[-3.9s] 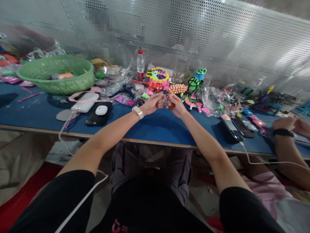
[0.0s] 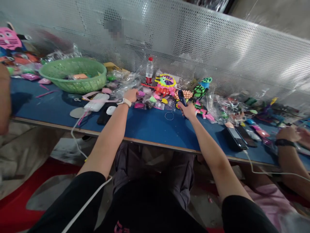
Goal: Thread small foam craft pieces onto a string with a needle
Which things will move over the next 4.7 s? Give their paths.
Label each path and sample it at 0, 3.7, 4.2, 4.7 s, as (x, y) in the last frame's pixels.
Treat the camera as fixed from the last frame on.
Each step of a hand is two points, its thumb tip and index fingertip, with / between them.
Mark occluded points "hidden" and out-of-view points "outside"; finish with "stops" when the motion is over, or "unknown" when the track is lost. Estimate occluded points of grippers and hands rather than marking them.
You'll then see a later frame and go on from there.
left hand: (134, 98)/(137, 96) (125, 97)/(123, 92) (126, 99)/(124, 94) (128, 96)/(127, 93)

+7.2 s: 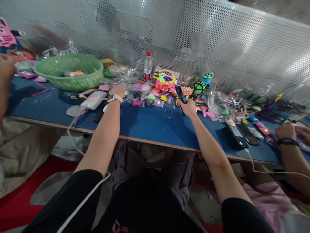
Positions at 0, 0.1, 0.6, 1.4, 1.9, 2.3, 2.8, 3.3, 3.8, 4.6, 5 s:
dark blue pliers: (181, 96) (181, 97) (181, 97) (181, 97) (181, 96) (181, 96) (180, 98) (171, 99) (170, 99) (169, 101) (168, 101)
thin straight wire: hidden hidden hidden hidden hidden hidden (135, 66) (147, 89) (157, 108) (157, 112) (157, 112)
left hand: (122, 92)/(124, 92) (121, 93)/(123, 91) (122, 97)/(121, 93) (123, 97)/(122, 93) (123, 92)/(122, 91) (124, 90)/(122, 87) (129, 72)/(131, 73) (170, 100)/(167, 103) (168, 98)/(164, 99) (167, 104)/(171, 96) (166, 103)/(170, 96)
right hand: (175, 99)/(180, 107) (175, 99)/(180, 107) (176, 99)/(180, 107) (176, 99)/(181, 107) (176, 99)/(181, 107) (176, 99)/(181, 107) (176, 96)/(181, 107) (169, 97)/(174, 108) (168, 101)/(174, 108) stops

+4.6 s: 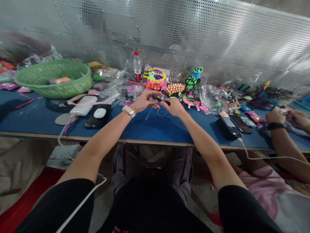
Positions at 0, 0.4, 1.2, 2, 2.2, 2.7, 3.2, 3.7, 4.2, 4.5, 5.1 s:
dark blue pliers: (161, 100) (160, 100) (157, 98) (161, 100) (161, 101) (162, 102) (162, 102) (163, 100) (163, 100) (174, 106) (181, 116)
thin straight wire: (150, 112) (150, 112) (154, 103) (154, 99) (154, 99) (154, 101) (154, 101) (154, 99) (145, 83) (146, 82) (158, 94)
left hand: (159, 103)/(163, 95) (159, 102)/(162, 94) (161, 100)/(159, 98) (160, 100)/(158, 101) (160, 101)/(158, 101) (161, 102)/(159, 102) (162, 101)/(159, 101) (159, 97)/(160, 98) (149, 86)/(150, 90) (149, 87)/(151, 92) (163, 98)/(161, 101)
right hand: (160, 102)/(167, 107) (160, 102)/(168, 107) (159, 101)/(168, 108) (161, 103)/(167, 109) (161, 103)/(166, 110) (160, 104)/(168, 110) (162, 101)/(167, 110) (163, 100)/(167, 108) (163, 99)/(168, 107) (172, 108)/(179, 108) (176, 115)/(182, 109)

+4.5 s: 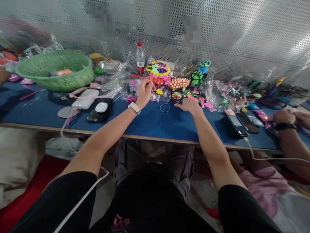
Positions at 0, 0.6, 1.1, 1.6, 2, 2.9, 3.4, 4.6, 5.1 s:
dark blue pliers: (178, 102) (185, 113) (194, 107) stops
thin straight wire: (149, 76) (161, 89) (163, 91) (161, 89) (160, 89) (161, 89) (164, 92) (162, 95) (160, 93)
left hand: (152, 81)/(153, 87) (166, 93)/(164, 96) (166, 97)/(164, 98) (162, 95)/(159, 96) (161, 95)/(160, 96) (159, 95)/(160, 96) (168, 97)/(163, 98) (165, 95)/(162, 97) (165, 92)/(158, 95)
right hand: (174, 104)/(182, 104) (178, 112)/(185, 105) (178, 103)/(177, 102) (174, 84)/(175, 86) (172, 88)/(174, 85) (171, 98)/(170, 96) (166, 95)/(165, 92) (165, 91)/(165, 93) (163, 90)/(165, 96)

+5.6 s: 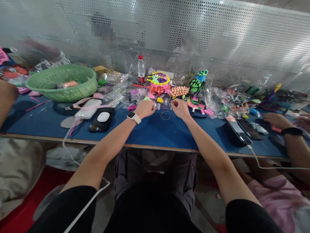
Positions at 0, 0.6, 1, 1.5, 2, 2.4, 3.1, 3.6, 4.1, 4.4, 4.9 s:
thin wire ring: (166, 115) (166, 115) (163, 107) (164, 107) (164, 107) (166, 103) (166, 104) (166, 103) (165, 102) stops
thin straight wire: (170, 98) (171, 100) (168, 101) (167, 103) (168, 101) (166, 98) (165, 99) (165, 98) (163, 95) stops
left hand: (152, 110)/(149, 111) (164, 113)/(163, 114) (162, 104)/(162, 105) (166, 99)/(166, 101) (165, 101)/(165, 104) (166, 96)/(164, 101) (166, 97)/(169, 98) (165, 96)/(168, 101) (164, 94)/(167, 99) (165, 95)/(167, 99) (165, 97)/(166, 99)
right hand: (170, 104)/(169, 106) (172, 104)/(169, 106) (167, 102)/(168, 104) (166, 104)/(168, 104) (165, 102)/(168, 103) (167, 96)/(169, 100) (167, 98)/(170, 101) (165, 99)/(169, 102) (166, 97)/(167, 101) (167, 97)/(167, 100) (168, 95)/(167, 98)

